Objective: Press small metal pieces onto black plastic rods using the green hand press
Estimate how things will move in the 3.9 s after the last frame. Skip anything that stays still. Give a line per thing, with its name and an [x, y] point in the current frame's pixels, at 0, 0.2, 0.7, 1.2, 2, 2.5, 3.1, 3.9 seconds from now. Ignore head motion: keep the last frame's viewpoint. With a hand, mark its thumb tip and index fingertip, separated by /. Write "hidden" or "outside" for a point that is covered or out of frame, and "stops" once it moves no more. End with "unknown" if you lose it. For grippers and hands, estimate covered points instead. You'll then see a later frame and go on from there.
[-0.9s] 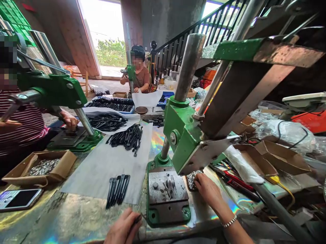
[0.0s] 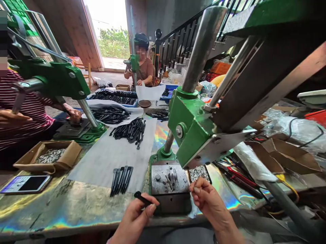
black plastic rod: [146, 201] [148, 203] [146, 200] [148, 199] [151, 199] [151, 198] [151, 201] [169, 167]
small silver metal piece: [194, 190] [185, 198] [174, 200] [163, 214] [164, 213] [164, 212] [165, 215] [179, 176]
left hand: [154, 205]/[158, 206] [157, 206]/[161, 207] [156, 203]/[160, 204] [152, 199]/[157, 203] [155, 198]/[159, 203] [155, 198]/[159, 202] [158, 203]/[162, 208] [178, 168]/[176, 172]
right hand: [193, 188]/[198, 189] [183, 196]/[188, 195] [174, 198]/[175, 202] [165, 214]/[163, 214] [165, 210]/[169, 215] [165, 210]/[168, 213] [166, 213]/[168, 213] [174, 195]/[173, 201]

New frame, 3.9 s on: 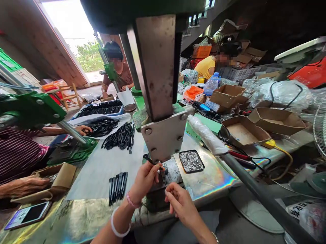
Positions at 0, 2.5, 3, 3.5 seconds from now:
black plastic rod: [153, 165] [167, 168] [165, 163] [161, 184]
small silver metal piece: [164, 171] hidden hidden [170, 200]
left hand: [161, 164]/[162, 168] [167, 170]/[170, 170] [165, 168]/[168, 169] [169, 188]/[171, 194]

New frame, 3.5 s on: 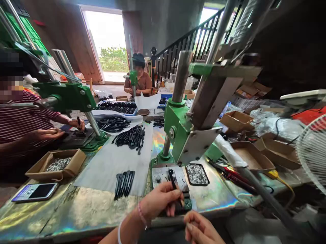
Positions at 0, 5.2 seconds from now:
black plastic rod: [175, 186] [116, 187]
left hand: [183, 190]/[182, 198] [140, 201]/[145, 206]

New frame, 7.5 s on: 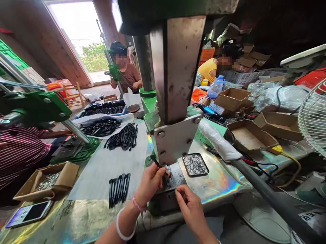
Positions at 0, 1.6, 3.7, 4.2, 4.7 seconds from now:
black plastic rod: [159, 167] [168, 171] [172, 169] [168, 166] [144, 172]
small silver metal piece: [168, 174] hidden hidden hidden [156, 186]
left hand: [166, 167]/[166, 173] [173, 166]/[172, 171] [172, 171]/[174, 172] [167, 168]/[171, 169] [149, 170]/[154, 176]

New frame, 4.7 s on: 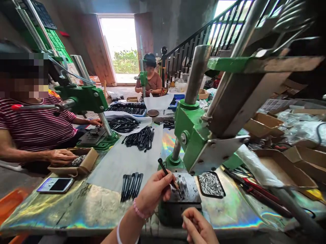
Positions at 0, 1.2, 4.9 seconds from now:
black plastic rod: [167, 174] [121, 188] [121, 188]
left hand: [174, 173]/[174, 180] [122, 178]/[122, 177] unknown

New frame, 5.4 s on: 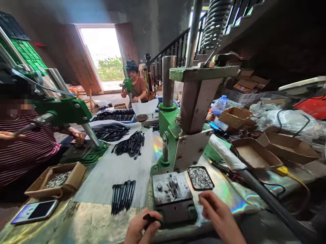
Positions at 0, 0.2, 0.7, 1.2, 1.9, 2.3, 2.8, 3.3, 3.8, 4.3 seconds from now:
black plastic rod: hidden [156, 216] [163, 216] [160, 218] [155, 220] [154, 218] [158, 219] [157, 218] [155, 194] [174, 179]
small silver metal piece: hidden hidden hidden [204, 180] [179, 228] [170, 234] [170, 236] [171, 233] [166, 203] hidden
right hand: [199, 196]/[198, 201] [207, 183]/[206, 185] [201, 177]/[203, 181] [203, 172]/[206, 175] [180, 219]/[181, 226] [171, 231]/[174, 240] [170, 234]/[173, 239] [170, 232]/[174, 237] [179, 206]/[179, 213] [178, 199]/[180, 209]

